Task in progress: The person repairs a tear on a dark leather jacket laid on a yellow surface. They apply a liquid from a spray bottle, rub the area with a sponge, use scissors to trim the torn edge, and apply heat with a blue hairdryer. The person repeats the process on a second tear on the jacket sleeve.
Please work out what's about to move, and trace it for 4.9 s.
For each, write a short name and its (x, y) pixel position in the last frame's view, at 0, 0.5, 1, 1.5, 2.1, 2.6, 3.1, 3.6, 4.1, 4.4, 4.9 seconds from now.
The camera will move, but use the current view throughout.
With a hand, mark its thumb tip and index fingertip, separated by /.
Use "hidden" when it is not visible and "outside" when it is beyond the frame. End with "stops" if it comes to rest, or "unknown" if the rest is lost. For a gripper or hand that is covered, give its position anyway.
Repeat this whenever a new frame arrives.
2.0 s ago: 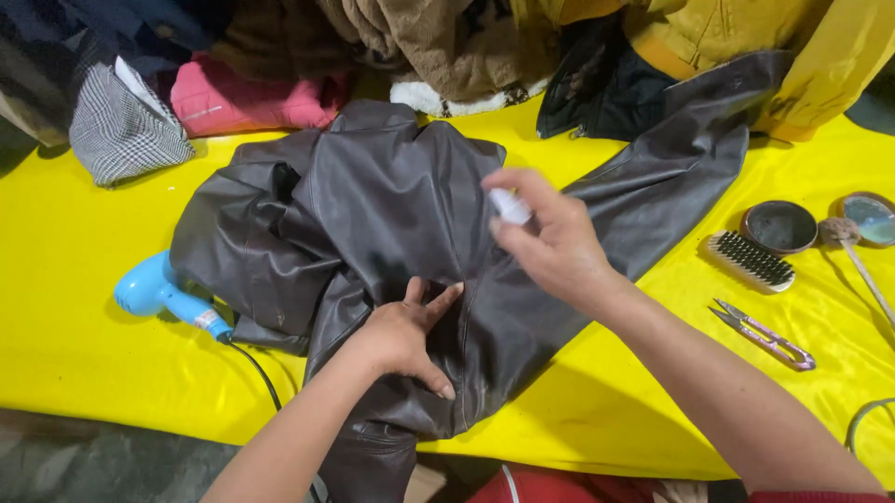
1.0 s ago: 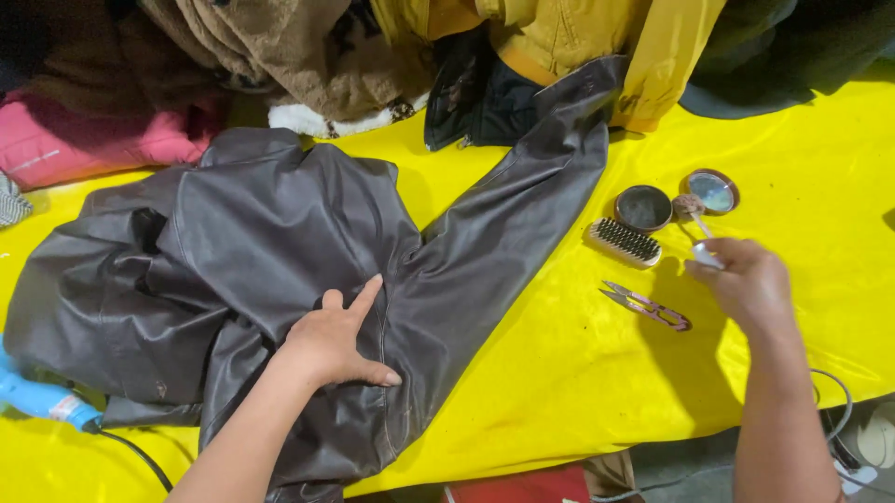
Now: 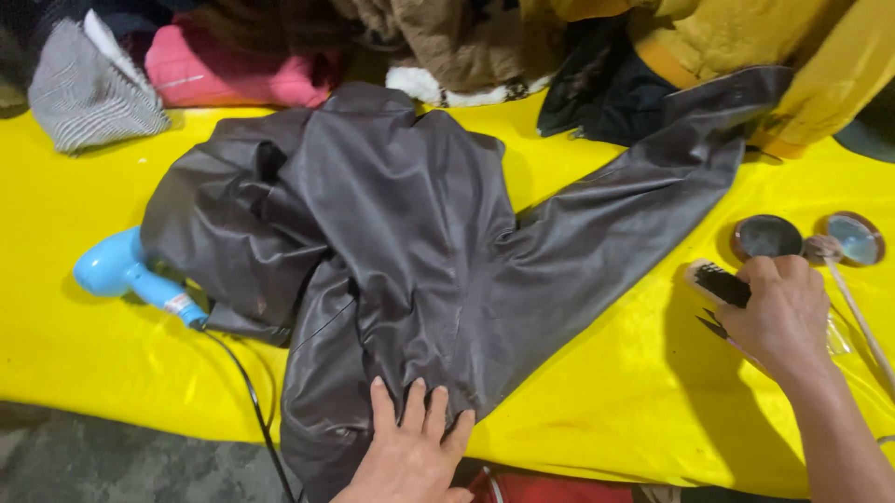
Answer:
wooden brush with black bristles: (727, 288) (499, 347) (458, 388) (472, 294) (456, 371) (518, 217) (518, 229) (482, 269) (506, 241) (464, 343) (461, 347)
left hand: (472, 498)/(472, 415) outside/(487, 427) outside/(470, 429) (454, 484)/(481, 424) (451, 479)/(478, 424) (455, 482)/(482, 418) (457, 477)/(481, 417) (453, 484)/(481, 419) (473, 496)/(489, 419) (456, 464)/(470, 430) (454, 473)/(471, 434)
right hand: (722, 308)/(745, 273) (515, 369)/(489, 324) (470, 393)/(446, 388) (471, 324)/(454, 314) (474, 371)/(448, 368) (513, 243)/(501, 226) (514, 253)/(495, 233) (490, 271)/(480, 266) (502, 261)/(483, 241) (477, 375)/(445, 351) (466, 367)/(446, 355)

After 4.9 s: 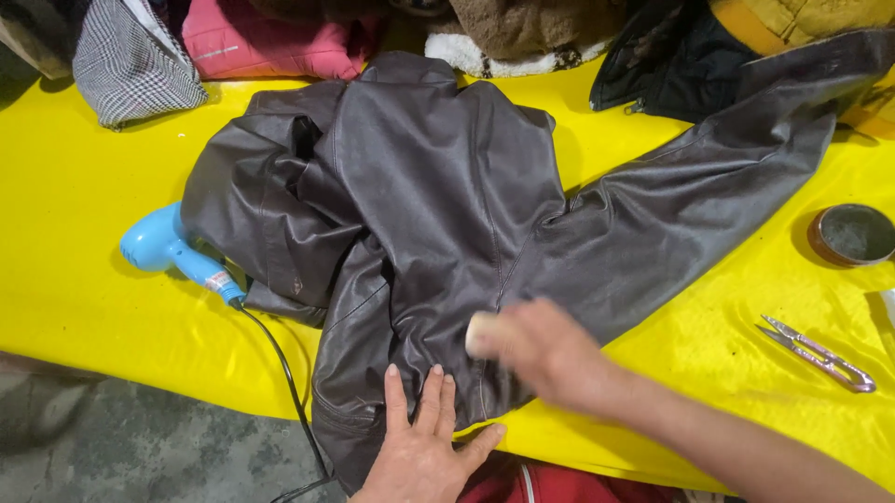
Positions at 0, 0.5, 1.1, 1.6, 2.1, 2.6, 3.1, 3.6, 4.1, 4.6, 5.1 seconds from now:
wooden brush with black bristles: (496, 338) (489, 378) (514, 295) (502, 323) (574, 253) (652, 246) outside (842, 302) (558, 280) (552, 247) (539, 245)
left hand: (483, 462)/(501, 423) (478, 473)/(503, 428) (484, 455)/(493, 405) (473, 451)/(491, 408) (497, 392)/(472, 294) (495, 395)/(511, 319) (482, 412)/(471, 297) (486, 450)/(488, 379) (466, 472)/(498, 395) (498, 472)/(506, 401) (503, 479)/(508, 401)
right hand: (499, 357)/(479, 345) (498, 397)/(477, 382) (512, 329)/(484, 309) (508, 334)/(485, 329) (579, 254)/(558, 224) (675, 233)/(648, 209) outside (834, 320)/(839, 292) (561, 310)/(537, 279) (554, 264)/(535, 238) (540, 270)/(523, 236)

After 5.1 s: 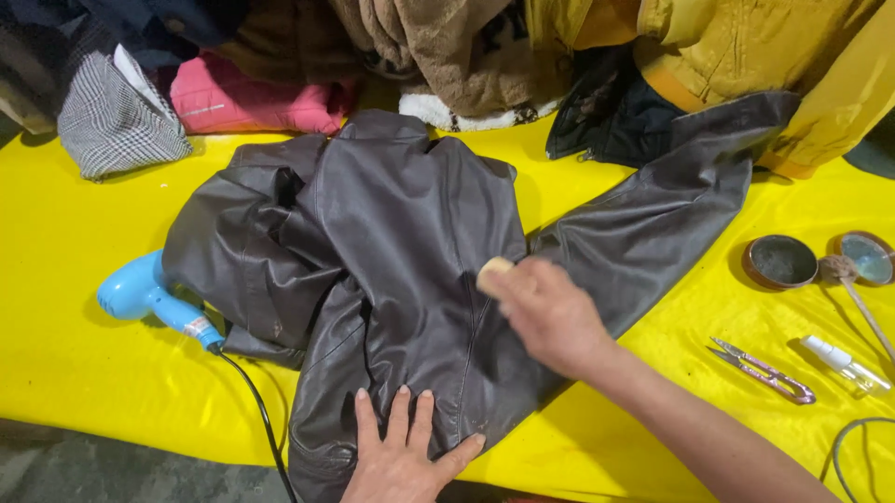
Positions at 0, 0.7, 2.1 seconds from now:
wooden brush with black bristles: (506, 282) (485, 333) (799, 308)
left hand: outside/(485, 435) outside/(482, 439) (414, 437)/(408, 410)
right hand: (509, 306)/(491, 275) (493, 348)/(470, 324) (786, 316)/(808, 282)

